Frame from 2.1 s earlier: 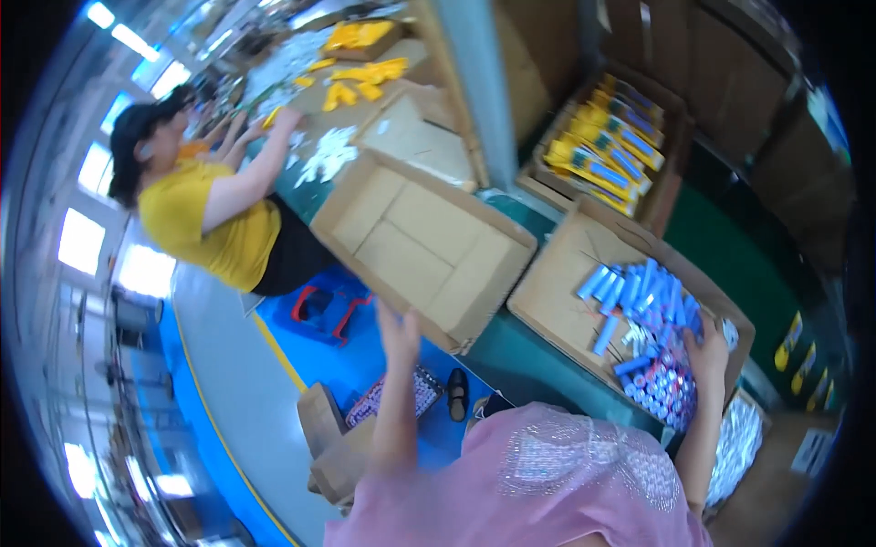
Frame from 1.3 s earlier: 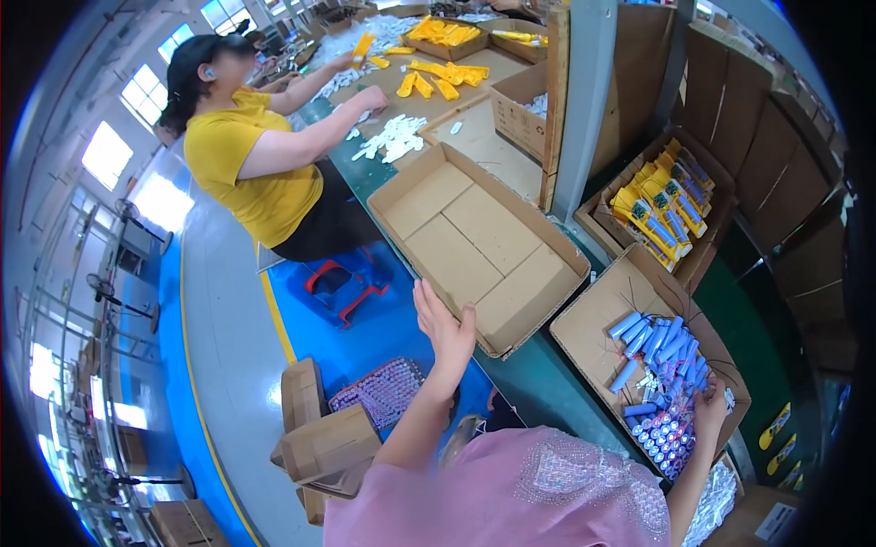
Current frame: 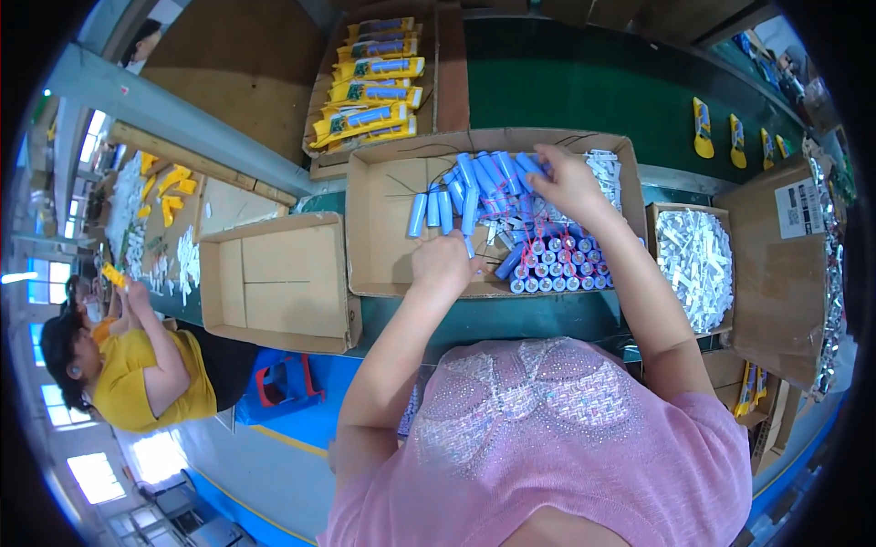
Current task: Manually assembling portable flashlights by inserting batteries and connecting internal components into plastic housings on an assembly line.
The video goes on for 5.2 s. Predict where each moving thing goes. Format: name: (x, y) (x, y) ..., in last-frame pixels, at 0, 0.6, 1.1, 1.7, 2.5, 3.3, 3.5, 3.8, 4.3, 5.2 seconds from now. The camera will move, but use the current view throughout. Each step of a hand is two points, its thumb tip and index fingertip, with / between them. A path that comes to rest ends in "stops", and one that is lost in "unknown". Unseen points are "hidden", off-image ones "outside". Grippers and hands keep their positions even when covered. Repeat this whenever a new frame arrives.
cardboard tray of yellow flashlights: (372, 79) (372, 79) (372, 79) (369, 82) (406, 73) (431, 72) (454, 84) (531, 77) (608, 80) (619, 82)
blue cylindrical battery: (469, 212) (428, 177) (415, 188) stops
left hand: (476, 263)/(453, 251) (442, 199)/(421, 181) (375, 195)/(359, 179) (335, 161)/(319, 160) (324, 134)/(321, 123) (335, 129)/(337, 120) (344, 114)/(344, 107) (418, 86)/(415, 81) (523, 68)/(495, 55) (324, 360)/(301, 367)
right hand: (533, 178)/(539, 154) (524, 180)/(530, 163) (541, 164)/(546, 145) (423, 72)/(445, 81) (451, 88)/(450, 98) (501, 93)/(504, 92) (506, 115)/(517, 119) (581, 110)/(597, 123) (666, 124)/(670, 138) (500, 242)/(496, 224)

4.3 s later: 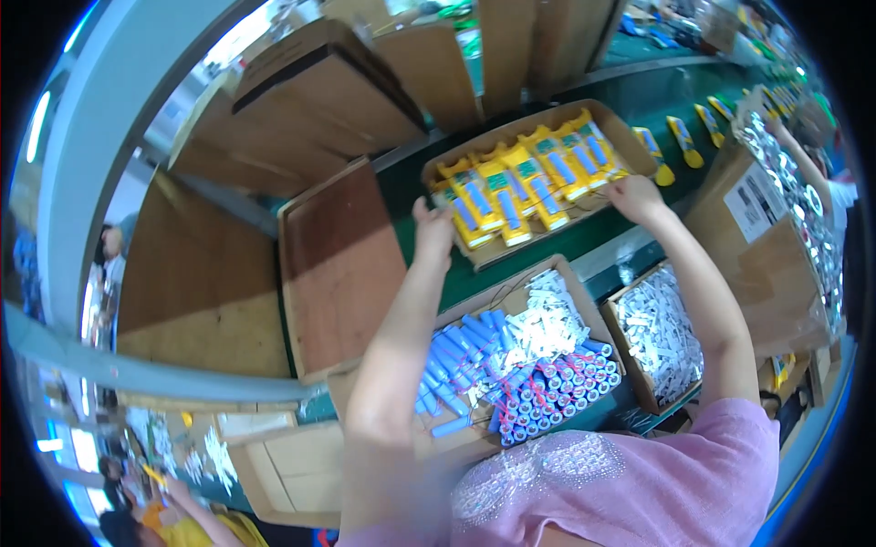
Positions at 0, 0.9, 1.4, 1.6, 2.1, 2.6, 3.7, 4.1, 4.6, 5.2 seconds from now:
cardboard tray of yellow flashlights: (534, 178) (612, 182) stops
left hand: (450, 206)/(421, 198) (370, 519)/(352, 526) (526, 509)/(524, 510) (542, 506)/(540, 508) (421, 462)/(416, 462) (444, 459)/(436, 455) (511, 527)/(499, 522) (497, 523)/(485, 515) (478, 499)/(474, 491) (510, 508)/(508, 504)
right hand: (608, 187)/(618, 196) (479, 404)/(470, 389) (471, 412)/(471, 401) (461, 412)/(463, 399) (512, 428)/(515, 424) (488, 437)/(493, 434) (466, 419)/(480, 407) (457, 441)/(463, 431) (564, 467)/(569, 457) (589, 484)/(600, 492)

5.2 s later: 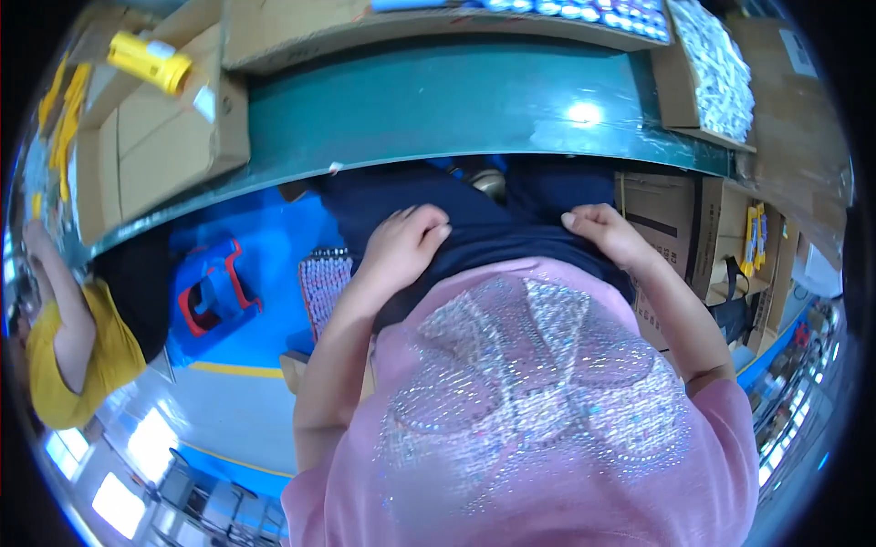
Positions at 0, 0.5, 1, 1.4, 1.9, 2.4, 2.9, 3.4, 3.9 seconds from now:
yellow flashlight housing: (149, 63) (149, 63) (149, 63) (149, 63) (149, 63) (169, 60) hidden outside outside
left hand: (443, 231)/(438, 226) (446, 225)/(441, 224) (447, 221)/(441, 218) (447, 213)/(438, 209) (418, 201)/(413, 193) (201, 52)/(165, 73) unknown
right hand: (565, 220)/(577, 242) (555, 200)/(558, 221) (551, 202)/(550, 222) (548, 197)/(547, 216) (539, 201)/(548, 218) (529, 155)/(510, 146) (308, 32)/outside outside unknown

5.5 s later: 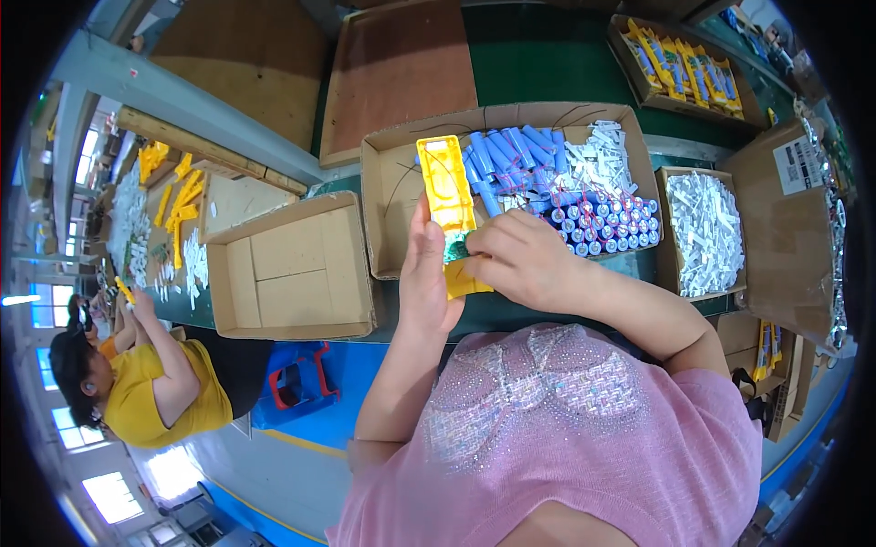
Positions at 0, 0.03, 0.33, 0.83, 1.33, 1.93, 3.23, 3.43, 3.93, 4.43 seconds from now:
yellow flashlight housing: (452, 212) (450, 214) (486, 211) (515, 269) (466, 235) (430, 221) (458, 232) (468, 216) (376, 237) (414, 207)
blue cylindrical battery: (435, 165) (435, 165) (435, 165) (435, 165) (435, 165) (435, 165) (435, 165) (435, 165) (425, 165) (420, 198)
left hand: (424, 224)/(434, 192) (422, 222)/(433, 191) (498, 263)/(433, 207) (492, 258)/(499, 246) (478, 261)/(468, 223) (439, 246)/(426, 214) (491, 269)/(455, 228) (497, 260)/(458, 220) (400, 246)/(380, 235) (444, 233)/(413, 212)
right hand: (483, 269)/(471, 262) (483, 267)/(473, 260) (521, 217)/(511, 162) (522, 267)/(496, 197) (497, 185)/(480, 170) (460, 264)/(470, 258) (474, 237)/(476, 199) (487, 230)/(498, 210) (434, 208)/(437, 191) (441, 219)/(438, 202)

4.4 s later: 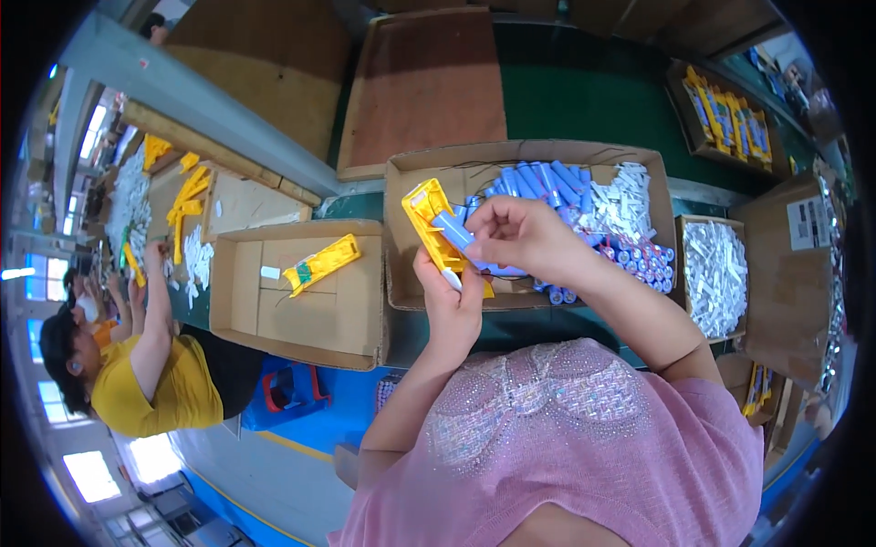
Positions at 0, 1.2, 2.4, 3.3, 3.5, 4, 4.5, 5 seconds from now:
yellow flashlight housing: (442, 237) (500, 246) (523, 257) (637, 116) stops
yellow flashlight housing: (322, 264) (322, 264) (322, 264) (245, 244) (255, 198) (410, 215) (481, 247) (523, 274)
blue cylindrical battery: (454, 232) (510, 233) (531, 243) (642, 104) stops
left hand: (470, 265)/(440, 240) (518, 263)/(507, 241) (534, 261)/(529, 235) (266, 249)/(246, 232) (311, 215)/(267, 178) (400, 218)/(411, 199) (455, 261)/(478, 236) (536, 331)/(490, 243)
right hand: (472, 255)/(470, 236) (571, 216)/(567, 204) (549, 185)/(555, 174) (636, 68)/(635, 57) (505, 164)/(464, 122) (530, 150)/(516, 126) (520, 178)/(507, 165) (525, 189)/(499, 213)

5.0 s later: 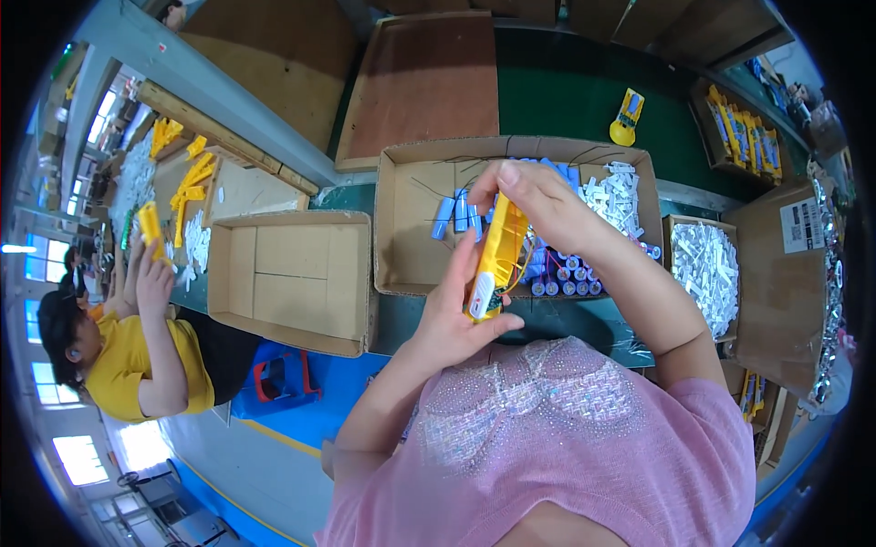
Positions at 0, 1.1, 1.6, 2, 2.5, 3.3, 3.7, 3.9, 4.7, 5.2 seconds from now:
yellow flashlight housing: (498, 257) (429, 220) (435, 220) (386, 249) (376, 250) (457, 247) (466, 247) (506, 240) (507, 239) (479, 210)
blue cylindrical battery: (442, 219) hidden hidden (442, 217) (404, 211) (447, 242) (450, 238) (496, 226) (509, 231) (507, 184)
small white plastic piece: hidden hidden hidden hidden hidden hidden (587, 189) (543, 221) (507, 180) hidden
left hand: (515, 319)/(471, 231) (438, 255)/(420, 224) (438, 248)/(423, 219) (406, 260)/(386, 242) (407, 270)/(382, 249) (449, 266)/(450, 246) (433, 251)/(459, 237) (464, 233)/(514, 235) (501, 249)/(504, 231) (474, 200)/(481, 197)
right hand: (500, 174)/(479, 201) (459, 244)/(464, 249) (452, 240)/(462, 238) (440, 225)/(459, 221) (418, 234)/(424, 232) (568, 202)/(571, 192) (592, 196)/(587, 188) (548, 231)/(538, 220) (528, 185)/(533, 172) (520, 117)/(512, 113)

